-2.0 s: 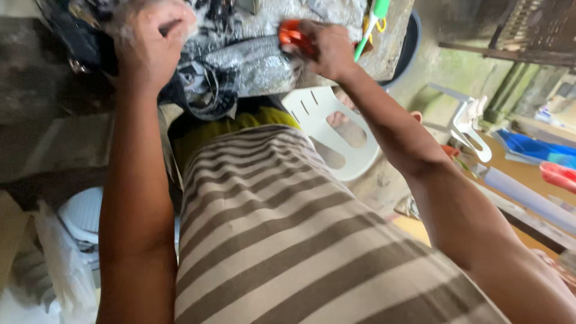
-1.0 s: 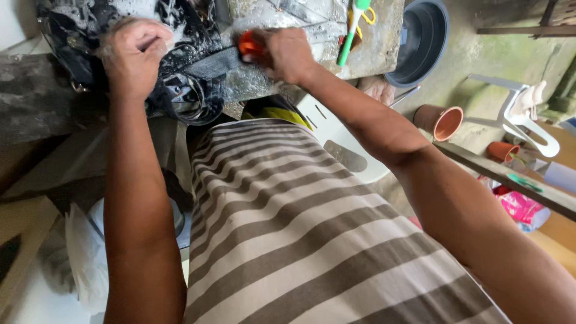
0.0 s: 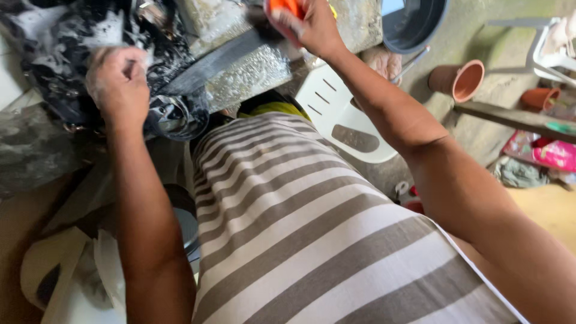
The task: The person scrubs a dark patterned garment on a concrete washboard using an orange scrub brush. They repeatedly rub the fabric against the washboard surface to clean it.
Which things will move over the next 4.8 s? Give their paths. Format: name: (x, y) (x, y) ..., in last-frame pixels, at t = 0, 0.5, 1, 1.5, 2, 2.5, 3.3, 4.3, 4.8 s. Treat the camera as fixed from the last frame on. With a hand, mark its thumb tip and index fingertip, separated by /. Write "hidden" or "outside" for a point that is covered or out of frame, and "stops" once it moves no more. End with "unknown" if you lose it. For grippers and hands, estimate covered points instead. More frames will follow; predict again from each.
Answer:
black patterned fabric bag with straps: (99, 54) (93, 58) (91, 65) (106, 56) (98, 64) (103, 72) (109, 88) (104, 94) (109, 100)
orange scrub brush: (284, 11) (282, 21) (215, 43) (338, 22) (296, 19) (181, 37) (212, 106) (182, 92) (209, 57)
left hand: (140, 61)/(143, 54) (207, 77)/(193, 86) (192, 97)/(179, 106) (244, 75)/(221, 51) (217, 91)/(217, 85) (214, 111)/(218, 114) (225, 126)/(223, 118) (225, 150)/(232, 161) (224, 182)/(217, 187)
right hand: (286, 14)/(291, 14) (274, 26)/(269, 20) (219, 56)/(224, 33) outside/(347, 12) (286, 20)/(284, 20) (199, 64)/(193, 48) (213, 103)/(193, 84) (185, 103)/(178, 80) unknown

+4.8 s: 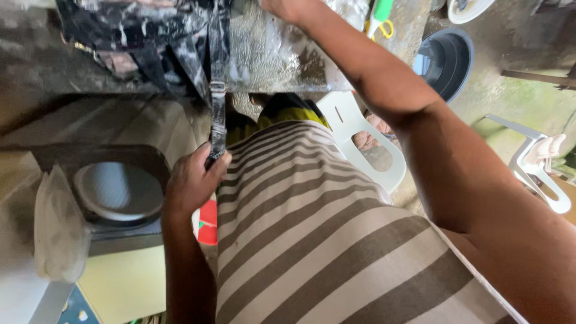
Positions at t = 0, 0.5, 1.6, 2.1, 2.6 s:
black patterned fabric bag with straps: (144, 31) (186, 24) hidden outside (145, 4)
orange scrub brush: (259, 27) outside (313, 9) stops
left hand: (227, 154)/(217, 157) (150, 73)/(134, 54) outside (186, 39)/(185, 25) (259, 107)/(259, 100)

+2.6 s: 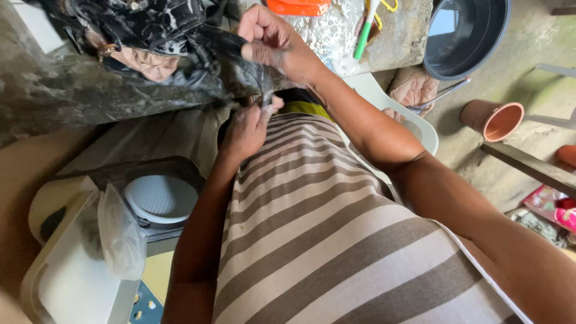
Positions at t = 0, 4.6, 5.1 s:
black patterned fabric bag with straps: (148, 34) (190, 60) (190, 59)
left hand: (272, 111)/(270, 103) (239, 93)/(239, 99) (239, 93)/(239, 99)

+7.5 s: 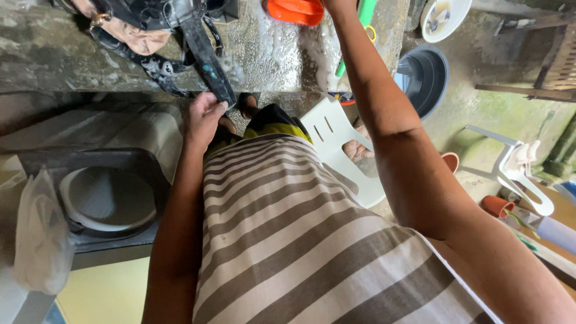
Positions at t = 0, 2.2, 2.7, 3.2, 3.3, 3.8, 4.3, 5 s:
black patterned fabric bag with straps: (153, 22) hidden hidden (158, 42) (157, 39) (167, 59) (171, 50) (167, 48)
orange scrub brush: (295, 10) (191, 8) (193, 25) (238, 41) (238, 35) (203, 41) (225, 97) (217, 100)
right hand: outside (187, 8)/(192, 7) (178, 35)/(185, 11) (216, 48)/(225, 44) (217, 48)/(229, 46) (222, 78)/(225, 66) (218, 82)/(223, 72) (204, 105)/(203, 104)

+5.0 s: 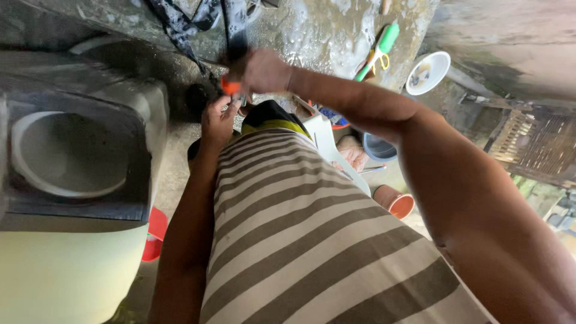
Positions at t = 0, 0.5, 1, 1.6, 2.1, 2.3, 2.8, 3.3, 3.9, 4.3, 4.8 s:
orange scrub brush: (233, 81) (239, 30) (238, 72) (233, 53) (229, 26) (220, 56) (224, 8) (227, 22) (229, 50) outside (240, 16)
left hand: (238, 105)/(237, 103) (236, 103)/(231, 98) (235, 104)/(229, 101) (245, 79)/(236, 83) (245, 89)/(238, 96) (244, 86)/(237, 94) (245, 92)/(237, 101) (243, 89)/(237, 96) (242, 87)/(235, 92) (240, 90)/(232, 93) (235, 91)/(231, 95)
right hand: (226, 80)/(223, 79) (239, 55)/(264, 56) (236, 84)/(228, 75) (234, 60)/(240, 50) (222, 45)/(232, 26) (228, 44)/(251, 32) (230, 37)/(250, 34) (233, 42)/(239, 29) (230, 65)/(246, 53) (234, 19)/(231, 11) unknown

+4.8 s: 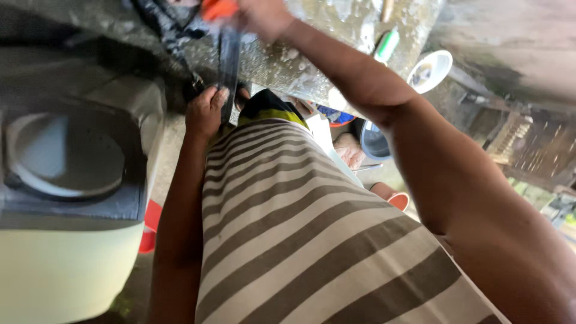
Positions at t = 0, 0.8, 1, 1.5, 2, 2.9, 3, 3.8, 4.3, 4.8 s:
black patterned fabric bag with straps: (180, 16) (187, 16) (179, 11) (188, 15) (183, 11) (181, 4) outside outside outside outside
orange scrub brush: (229, 17) (223, 55) (214, 43) (235, 14) (219, 3) hidden hidden (305, 37) outside outside
left hand: (226, 92)/(222, 95) (227, 92)/(223, 98) (229, 91)/(228, 91) (228, 92)/(223, 96) (227, 93)/(222, 100) (240, 102)/(236, 105) (250, 101)/(245, 103) (228, 62)/(221, 49) outside outside

